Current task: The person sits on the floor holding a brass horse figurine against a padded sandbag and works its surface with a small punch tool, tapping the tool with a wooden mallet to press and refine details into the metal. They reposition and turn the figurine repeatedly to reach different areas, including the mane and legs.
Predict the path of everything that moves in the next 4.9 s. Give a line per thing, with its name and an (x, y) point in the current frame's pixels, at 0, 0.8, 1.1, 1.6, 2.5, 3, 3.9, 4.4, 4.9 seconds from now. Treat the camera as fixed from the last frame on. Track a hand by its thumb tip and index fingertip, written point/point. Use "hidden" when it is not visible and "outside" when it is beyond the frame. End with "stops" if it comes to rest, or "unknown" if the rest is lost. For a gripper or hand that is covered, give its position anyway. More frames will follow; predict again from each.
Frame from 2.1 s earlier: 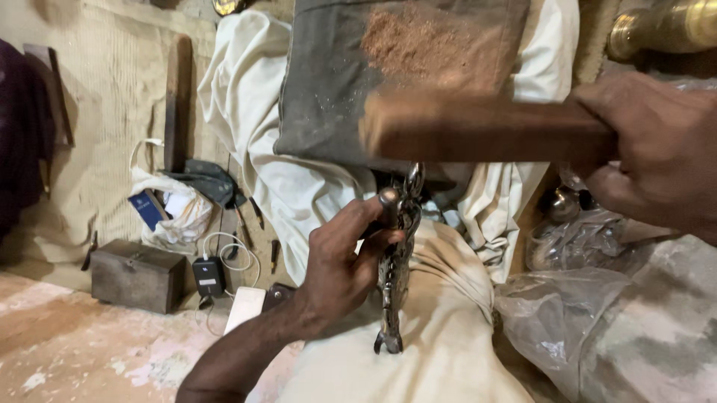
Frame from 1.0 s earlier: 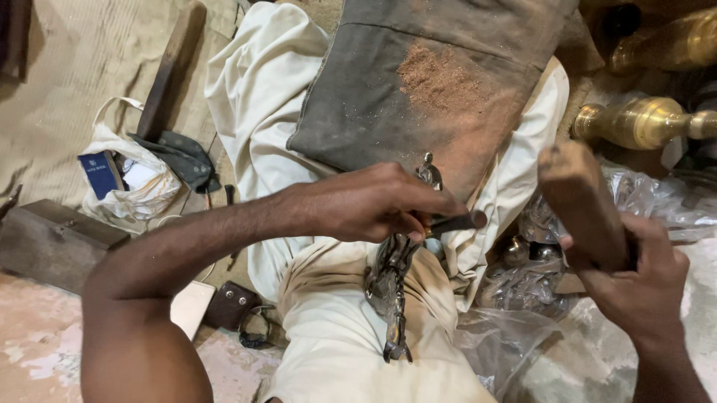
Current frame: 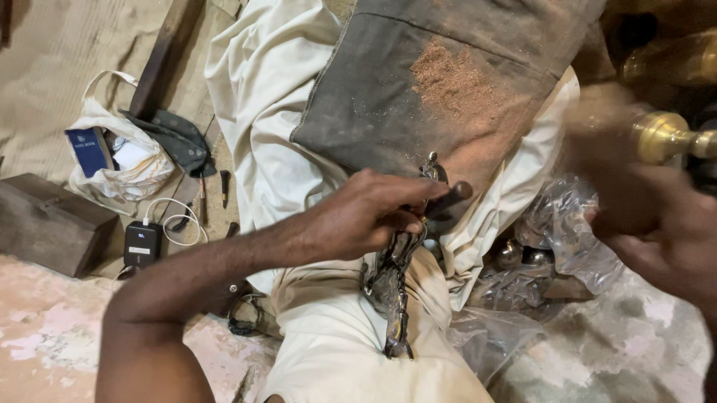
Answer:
wooden mallet stick: (611, 151) (485, 100) (479, 156) (655, 144) (577, 257) (530, 263) (420, 136) (488, 167) (509, 225)
dark punch tool with brass collar: (446, 201) (381, 192) (385, 203) (446, 210) (450, 246) (428, 252) (355, 202) (420, 212) (406, 231)
left hand: (408, 216)/(450, 189) (396, 220)/(385, 192) (399, 223)/(388, 192) (414, 231)/(453, 195) (402, 237)/(463, 232) (396, 242)/(453, 244) (381, 232)/(367, 204) (408, 247)/(424, 206) (402, 249)/(422, 229)
right hand: (593, 216)/(624, 168) (590, 160)/(556, 120) (590, 168)/(551, 124) (581, 219)/(610, 190) (561, 244)/(605, 224) (581, 239)/(609, 222) (549, 153)/(499, 102) (559, 192)/(553, 135) (583, 227)/(594, 198)

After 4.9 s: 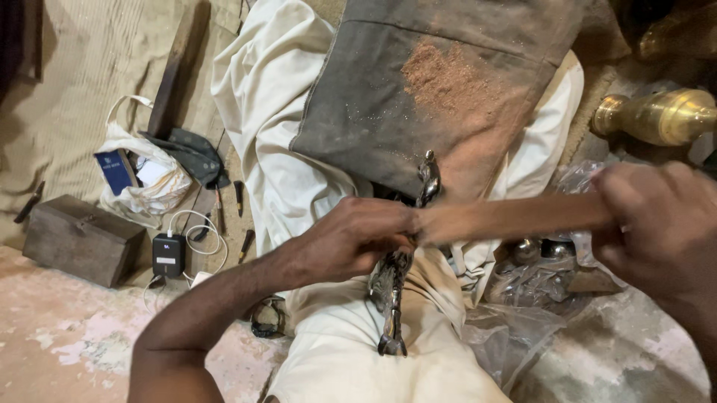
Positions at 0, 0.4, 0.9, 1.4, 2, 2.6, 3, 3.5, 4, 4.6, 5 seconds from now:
wooden mallet stick: (521, 217) (584, 285) (477, 173) (432, 136) (446, 160) (496, 201) (538, 155) (520, 122) (535, 180) (609, 220) (519, 204)
dark punch tool with brass collar: (410, 229) (431, 260) (390, 219) (365, 202) (374, 220) (398, 228) (403, 194) (413, 200) (436, 200) (462, 226) (435, 203)
left hand: (407, 247)/(426, 226) (390, 254)/(440, 243) (391, 242)/(401, 216) (385, 238)/(375, 200) (391, 245)/(388, 214) (401, 242)/(411, 212) (411, 227)/(404, 170) (408, 232)/(408, 180) (411, 228)/(437, 176) (393, 246)/(455, 209) (403, 233)/(447, 191)
right hand: (601, 214)/(609, 183) (599, 228)/(627, 196) (577, 184)/(552, 131) (542, 134)/(502, 91) (549, 168)/(528, 143) (581, 221)/(565, 174) (589, 191)/(603, 140) (600, 201)/(583, 159) (586, 225)/(580, 191) (536, 246)/(560, 233) (535, 236)/(551, 200)

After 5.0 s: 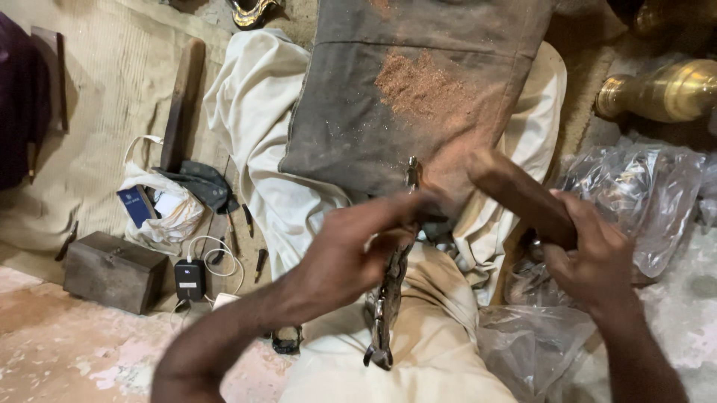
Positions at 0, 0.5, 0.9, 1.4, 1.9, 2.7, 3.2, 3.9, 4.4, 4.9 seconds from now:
wooden mallet stick: (524, 199) (499, 155) (413, 138) (401, 180) (475, 180) (505, 179) (526, 170) (513, 186) (513, 144) (427, 187)
dark punch tool with brass collar: (426, 208) (387, 210) (361, 213) (369, 234) (390, 229) (419, 210) (429, 215) (413, 205) (381, 215) (370, 241)
left hand: (398, 241)/(434, 196) (396, 235)/(386, 192) (389, 236)/(363, 206) (394, 246)/(378, 232) (399, 243)/(395, 222) (406, 232)/(429, 200) (408, 236)/(437, 200) (402, 236)/(408, 196) (392, 243)/(387, 200) (388, 248)/(373, 224)
right hand: (546, 231)/(556, 192) (599, 180)/(564, 128) (560, 158)/(522, 96) (553, 190)/(506, 125) (586, 196)/(568, 130) (566, 205)/(561, 158) (543, 207)/(559, 168) (582, 205)/(577, 165) (587, 169)/(576, 104) (561, 170)/(505, 117)

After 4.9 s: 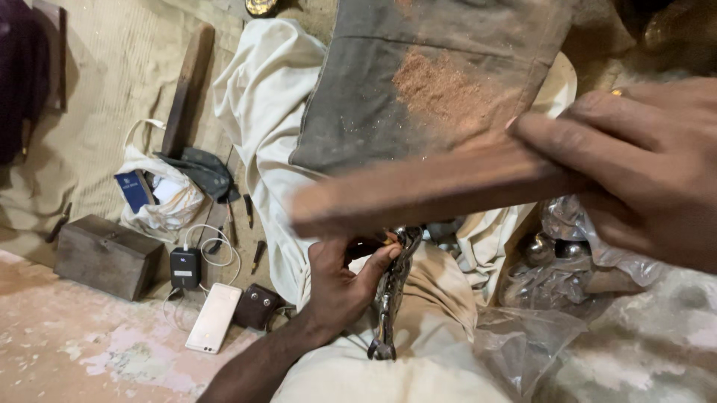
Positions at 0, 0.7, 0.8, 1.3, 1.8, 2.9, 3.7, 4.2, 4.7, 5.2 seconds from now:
wooden mallet stick: (437, 188) (478, 223) (484, 233) (508, 234) (538, 223) (510, 234) (487, 191) (514, 249) hidden hidden
dark punch tool with brass collar: (375, 238) hidden hidden hidden (419, 241) (431, 244) (375, 234) (384, 295) (377, 228) (268, 171)
dark brass horse figurine: (393, 274) (393, 274) (393, 274) (393, 274) (393, 274) (393, 274) (393, 274) (393, 274) (411, 249) outside
left hand: (393, 247)/(379, 222) (392, 270)/(403, 256) (391, 273)/(398, 252) (395, 260)/(411, 226) (399, 257)/(426, 224) (405, 258)/(437, 226) (384, 254)/(382, 226) (400, 321)/(382, 271) (402, 282)/(386, 221) (313, 279)/(303, 153)
right hand: (571, 179)/(520, 123) (583, 235)/(560, 168) (601, 232)/(578, 179) (614, 248)/(591, 189) (587, 250)/(593, 198) (553, 256)/(553, 222) (591, 211)/(555, 160) (512, 240)/(535, 223) (406, 265)/(368, 232) (371, 304)/(329, 273)

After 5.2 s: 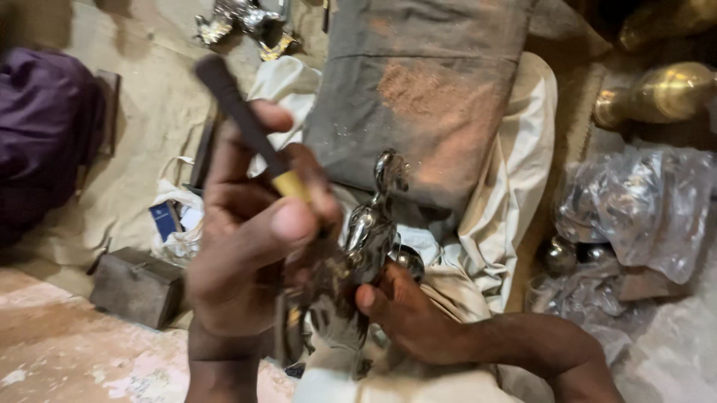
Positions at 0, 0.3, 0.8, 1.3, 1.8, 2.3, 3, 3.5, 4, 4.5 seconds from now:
dark punch tool with brass collar: (252, 132) (81, 139) outside (398, 59) (495, 120) (502, 120) (505, 116) (505, 108) stops
dark brass horse figurine: (361, 249) (311, 268) (393, 94) (364, 52) (389, 98) (384, 87) (384, 84) (385, 85) (388, 86) (392, 85)
left hand: (290, 220)/(284, 126) (122, 209)/(98, 85) (318, 21)/outside (402, 156)/(415, 132) (378, 112)/(357, 119) (369, 105)/(364, 115) stops
right hand: (369, 293)/(334, 276) (347, 282)/(341, 232) (388, 136)/(416, 116) (407, 149)/(407, 86) (460, 124)/(477, 112) (464, 120)/(477, 109) (468, 117)/(482, 110) (465, 120)/(474, 111) (464, 122)/(471, 112) (462, 127)/(473, 121)

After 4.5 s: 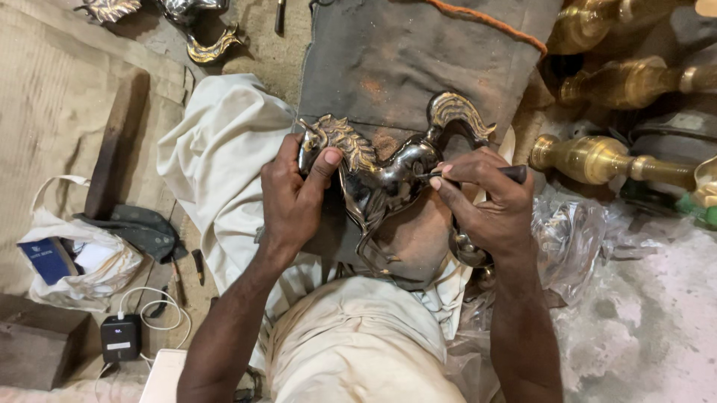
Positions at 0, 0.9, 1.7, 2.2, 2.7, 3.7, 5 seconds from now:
dark punch tool with brass collar: (479, 174) (476, 164) (475, 162) (479, 175) (480, 177) (490, 186) (481, 185)
left hand: (336, 148)/(323, 148) (335, 144)/(324, 146) (336, 144)/(325, 144) (335, 143)/(324, 142) (334, 142)/(324, 143) (336, 165)/(323, 158) (340, 166)/(328, 157)
right hand: (434, 182)/(447, 181) (431, 167)/(450, 161) (434, 166)/(447, 165) (433, 167)/(446, 170) (435, 174)/(448, 175) (452, 186)/(470, 180) (434, 173)/(446, 173)

